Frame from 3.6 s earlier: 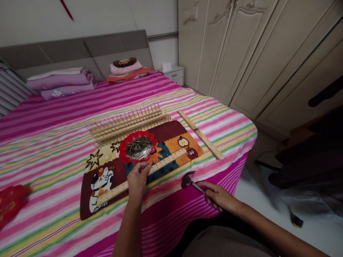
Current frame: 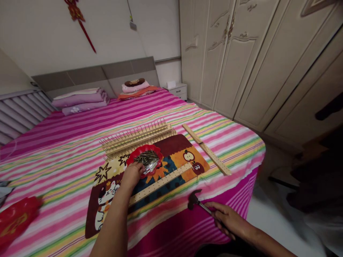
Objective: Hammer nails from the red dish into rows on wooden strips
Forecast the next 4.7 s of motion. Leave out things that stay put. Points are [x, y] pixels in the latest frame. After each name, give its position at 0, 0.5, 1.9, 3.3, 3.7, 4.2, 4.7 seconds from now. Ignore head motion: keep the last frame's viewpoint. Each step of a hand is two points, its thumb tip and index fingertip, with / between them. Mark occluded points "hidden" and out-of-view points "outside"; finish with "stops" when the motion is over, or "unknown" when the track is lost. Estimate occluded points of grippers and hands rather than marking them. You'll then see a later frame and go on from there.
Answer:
claw hammer: [204, 207] [204, 208] [205, 208] [176, 194] [205, 208] stops
metal nail: [144, 166] [138, 164] [150, 184] [153, 186] hidden hidden hidden
metal nail: hidden hidden hidden hidden hidden [140, 169] [147, 185]
left hand: [143, 169]/[143, 171] [139, 164]/[138, 163] [152, 181]/[150, 182] [153, 186]/[154, 186] [141, 170]/[141, 171] [140, 169]/[139, 172] [148, 184]/[145, 185]
right hand: [213, 213]/[203, 204] [213, 213]/[203, 204] [212, 213]/[204, 204] [185, 200]/[173, 189] [212, 213]/[204, 204] stops

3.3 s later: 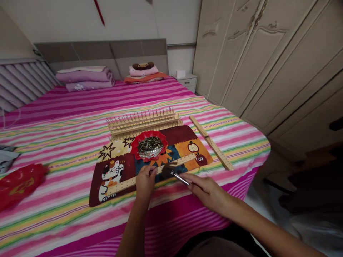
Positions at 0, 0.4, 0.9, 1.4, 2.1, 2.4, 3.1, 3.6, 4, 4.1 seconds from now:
claw hammer: [181, 179] [203, 196] [203, 197] [202, 197] [173, 170] [163, 170] [202, 195] stops
metal nail: hidden hidden [144, 152] [150, 167] [151, 171] [151, 172] hidden hidden hidden hidden
metal nail: hidden hidden hidden hidden hidden hidden hidden [152, 150] [142, 159] [141, 170]
left hand: [156, 169]/[157, 170] [146, 153]/[145, 155] [145, 152]/[143, 155] [152, 167]/[149, 168] [152, 170]/[151, 171] [151, 171]/[151, 172] [151, 154]/[152, 154] [153, 152]/[153, 154] [144, 163]/[142, 160] [142, 169]/[141, 168]
right hand: [189, 185]/[178, 174] [210, 201]/[202, 193] [210, 201]/[201, 193] [209, 202]/[201, 193] [181, 177]/[171, 167] [171, 175]/[159, 166] [210, 200]/[202, 192] stops

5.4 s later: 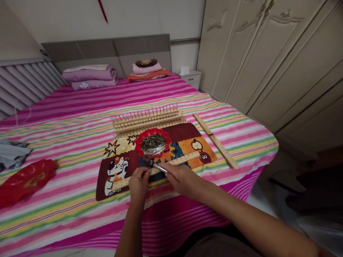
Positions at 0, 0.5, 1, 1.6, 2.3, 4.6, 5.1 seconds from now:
claw hammer: [161, 168] [202, 195] [205, 194] [204, 195] [204, 195] [163, 178] [205, 192]
metal nail: hidden hidden hidden [149, 148] [137, 171] [144, 173] hidden
left hand: [149, 170]/[150, 172] [145, 164]/[145, 162] [157, 152]/[157, 153] [149, 149]/[146, 149] [137, 172]/[134, 170] [145, 173]/[145, 174] [152, 153]/[153, 152]
right hand: [168, 175]/[156, 166] [209, 199]/[199, 192] [213, 199]/[204, 192] [212, 200]/[204, 193] [212, 200]/[204, 192] [173, 183]/[159, 175] [212, 197]/[203, 189]

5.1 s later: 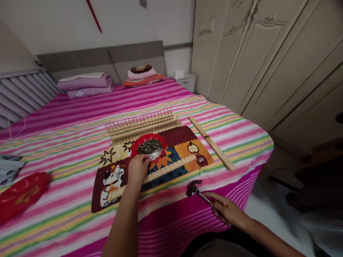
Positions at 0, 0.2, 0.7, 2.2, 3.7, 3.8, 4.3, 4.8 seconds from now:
metal nail: hidden hidden hidden hidden hidden hidden [139, 154] [127, 184]
left hand: [148, 160]/[149, 158] [153, 158]/[153, 158] [152, 157]/[153, 159] [137, 181]/[136, 182] [151, 158]/[152, 159] [151, 158]/[152, 159] [140, 158]/[139, 156] [126, 183]/[124, 182]

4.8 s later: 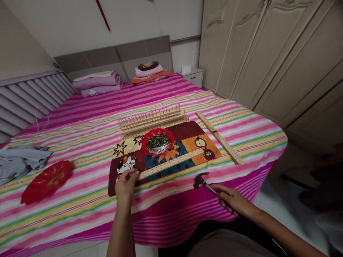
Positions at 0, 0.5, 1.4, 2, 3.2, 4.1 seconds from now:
claw hammer: [210, 188] [209, 188] [159, 171] [186, 188] [209, 185] [209, 186]
left hand: [138, 171]/[136, 171] [141, 171]/[140, 172] [142, 173]/[143, 174] [142, 174]/[142, 173] [158, 149]/[159, 150] [132, 174]/[130, 175]
right hand: [217, 193]/[209, 184] [217, 193]/[209, 184] [167, 176]/[155, 169] [194, 191]/[181, 185] [217, 189]/[209, 182] [216, 190]/[210, 182]

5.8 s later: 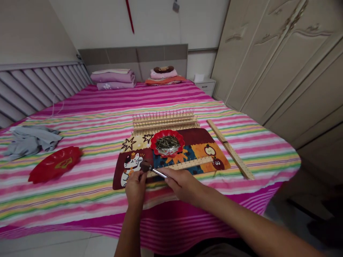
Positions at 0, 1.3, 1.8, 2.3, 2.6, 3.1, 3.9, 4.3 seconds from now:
claw hammer: [159, 173] [212, 197] [212, 197] [212, 197] [212, 196] [179, 189] [202, 203] [216, 203]
wooden strip with rows of holes: [171, 168] [171, 168] [171, 168] [171, 168] [171, 168] [171, 168] [172, 168] [182, 163]
metal nail: hidden [167, 147] [134, 171] [137, 172] [139, 172] [139, 175] hidden hidden
left hand: [144, 173]/[145, 174] [168, 148]/[166, 149] [131, 171]/[129, 170] [138, 171]/[136, 171] [139, 171]/[138, 171] [140, 174]/[140, 173] [138, 181]/[135, 173] [154, 172]/[152, 168]
right hand: [169, 180]/[156, 172] [221, 201]/[211, 194] [220, 201]/[212, 193] [220, 201]/[212, 193] [220, 201]/[212, 193] [188, 193]/[176, 185] [209, 209]/[196, 200] [223, 210]/[211, 201]

